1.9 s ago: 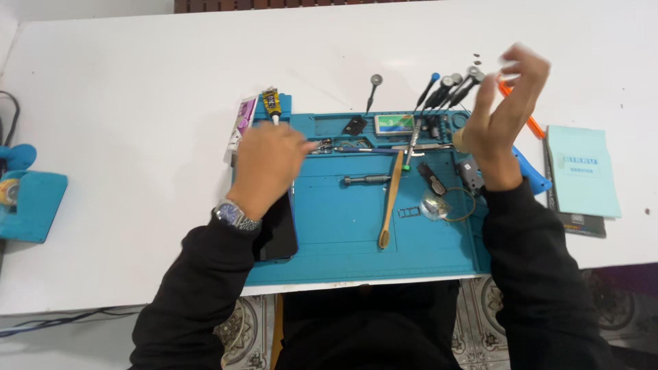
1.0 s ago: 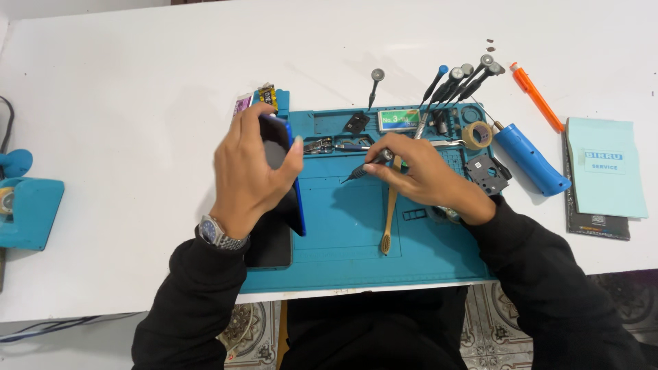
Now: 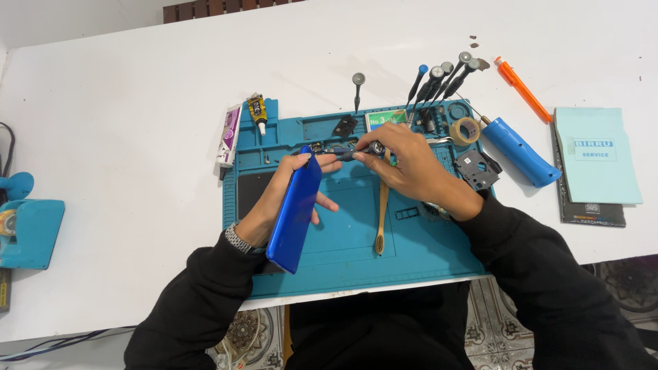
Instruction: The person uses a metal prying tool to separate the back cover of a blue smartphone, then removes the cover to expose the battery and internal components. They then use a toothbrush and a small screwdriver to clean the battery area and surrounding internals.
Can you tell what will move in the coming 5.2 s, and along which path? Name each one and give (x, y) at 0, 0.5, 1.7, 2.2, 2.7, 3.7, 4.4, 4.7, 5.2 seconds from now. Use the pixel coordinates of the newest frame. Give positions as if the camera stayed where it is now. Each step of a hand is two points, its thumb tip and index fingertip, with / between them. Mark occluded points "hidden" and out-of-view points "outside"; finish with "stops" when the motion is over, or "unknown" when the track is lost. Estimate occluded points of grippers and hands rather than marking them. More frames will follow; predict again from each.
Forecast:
blue smartphone: (295, 211) (298, 208) (304, 190) (308, 199) (310, 201) (318, 204) (324, 202) stops
gray metal precision screwdriver: (360, 151) (374, 143) (369, 137) stops
bamboo toothbrush: (383, 206) (383, 206) (371, 190) (439, 140) (441, 159) stops
thin rounded metal prying tool: (436, 209) (436, 209) (436, 209) (436, 209) (429, 206) (329, 171) (340, 181) (341, 177) (343, 174)
left hand: (300, 154)/(330, 157) (301, 150)/(325, 153) (285, 136)/(313, 141) (267, 147)/(304, 144) (269, 145)/(301, 148) (301, 182)/(312, 166) (312, 195)/(306, 172) stops
right hand: (357, 162)/(358, 150) (370, 147)/(373, 140) (380, 192)/(380, 184) (441, 176)/(445, 152) (428, 224)/(421, 195) (319, 174)/(325, 180) (326, 190)/(336, 186) (329, 185)/(335, 183) (331, 182)/(341, 182)

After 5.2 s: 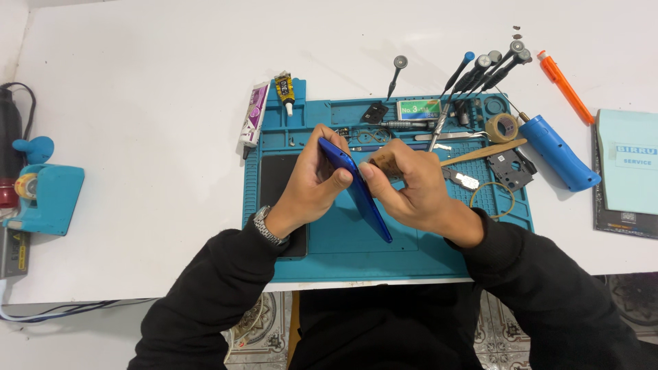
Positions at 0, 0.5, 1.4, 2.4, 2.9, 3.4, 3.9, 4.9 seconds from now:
blue smartphone: (357, 189) (359, 191) (360, 189) (360, 187) (361, 187) (357, 184) (358, 182) (341, 176)
thin rounded metal prying tool: (379, 161) (386, 167) (381, 172) (380, 168) (380, 165) (376, 154) (375, 145) (361, 161)
left hand: (348, 176)/(339, 156) (354, 180)/(344, 154) (352, 175)/(345, 152) (348, 170)/(344, 149) (350, 167)/(344, 149) (345, 158)/(342, 146) (342, 149)/(353, 145) (337, 141)/(352, 169)
right hand: (364, 169)/(374, 170) (366, 169)/(380, 170) (366, 165)/(374, 163) (363, 164)/(371, 162) (364, 160)/(369, 157) (362, 154)/(366, 158) (363, 151)/(364, 161) (356, 166)/(359, 184)

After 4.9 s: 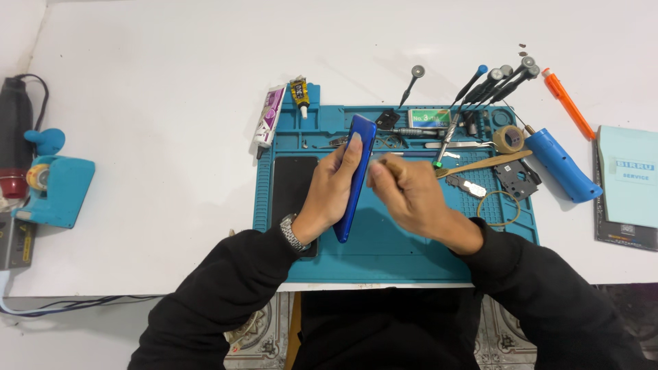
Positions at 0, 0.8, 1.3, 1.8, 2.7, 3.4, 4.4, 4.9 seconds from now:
blue smartphone: (356, 178) (363, 152) (351, 143) (337, 141) (345, 150) (316, 129) (307, 149) (304, 136)
thin rounded metal prying tool: (375, 164) (375, 161) (364, 194) (354, 205) (351, 205) (346, 187) (354, 173) (353, 175)
left hand: (355, 144)/(366, 172) (358, 141)/(374, 151) (340, 134)/(352, 156) (327, 130)/(338, 160) (334, 137)/(343, 174) (316, 133)/(339, 108) (323, 167)/(338, 130) (313, 140)/(338, 117)
right hand: (372, 168)/(374, 187) (375, 166)/(380, 192) (351, 205)/(358, 218) (344, 212)/(347, 210) (348, 212)/(354, 209) (343, 199)/(358, 171) (357, 169)/(357, 191) (357, 167)/(356, 182)

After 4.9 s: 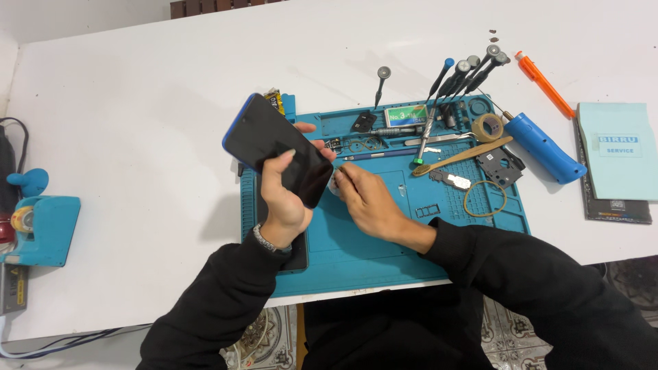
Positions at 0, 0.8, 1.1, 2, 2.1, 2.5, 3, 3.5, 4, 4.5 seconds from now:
blue smartphone: (278, 150) (286, 148) (288, 144) (296, 153) (294, 152) (291, 151) (303, 156) (321, 167) (339, 179) (308, 166)
thin rounded metal prying tool: (335, 182) (335, 179) (344, 166) (331, 203) (346, 205) (340, 187) (344, 180) (352, 165) (367, 148) (356, 178)
left hand: (286, 154)/(310, 128) (294, 147)/(322, 139) (292, 134)/(324, 122) (290, 134)/(310, 133) (292, 133)/(307, 133) (302, 135)/(306, 135) (323, 146)/(325, 147) (337, 158)/(340, 158) (353, 174)/(358, 171) (310, 142)/(315, 146)
right hand: (337, 174)/(339, 189) (337, 185)/(340, 188) (340, 178)/(348, 178) (335, 216)/(344, 210) (340, 206)/(348, 203) (342, 192)/(351, 188) (345, 187)/(355, 184) (350, 178)/(364, 180) (363, 156)/(372, 157) (344, 184)/(353, 181)

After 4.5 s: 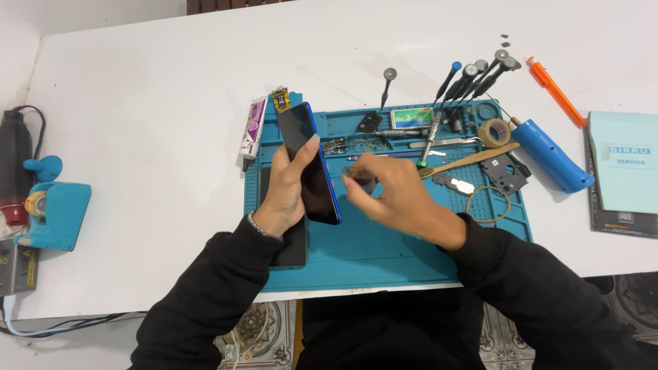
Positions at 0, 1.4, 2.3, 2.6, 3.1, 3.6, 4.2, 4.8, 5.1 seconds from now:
blue smartphone: (311, 163) (309, 161) (342, 184) (347, 190) (304, 159) (308, 162) (320, 173) (351, 186) (348, 184)
thin rounded metal prying tool: (357, 178) (349, 178) hidden hidden (362, 173) (361, 178) (375, 154) (373, 153) (367, 157)
left hand: (314, 140)/(319, 145) (321, 144)/(320, 149) (354, 186)/(353, 166) (349, 186)/(350, 168) (322, 143)/(314, 135) (324, 147)/(320, 145) (345, 177)/(340, 161) (369, 217)/(360, 184) (369, 220)/(371, 187)
right hand: (345, 183)/(354, 180) (346, 186)/(357, 184) (355, 179)/(363, 170) (360, 179)/(346, 154) (351, 177)/(352, 173) (347, 182)/(351, 175) (360, 155)/(353, 135) (363, 156)/(358, 143) (362, 163)/(354, 151)

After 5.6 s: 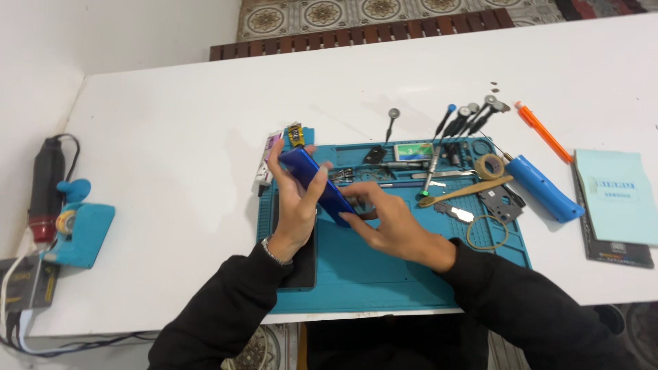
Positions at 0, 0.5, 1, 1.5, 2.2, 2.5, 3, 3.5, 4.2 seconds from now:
blue smartphone: (319, 186) (329, 206) (332, 208) (337, 209) (338, 210) (339, 210) (336, 209) (332, 205) (331, 206)
left hand: (320, 174)/(287, 140) (331, 184)/(317, 152) (329, 182)/(323, 153) (342, 190)/(327, 157) (344, 192)/(329, 159) (345, 193)/(328, 162) (338, 183)/(325, 156) stops
right hand: (344, 217)/(344, 189) (350, 209)/(349, 206) (350, 211)/(346, 206) (353, 209)/(351, 204) (356, 205)/(354, 200) (357, 205)/(356, 200) (354, 206)/(353, 205) (348, 210)/(352, 214) (347, 213)/(349, 218)

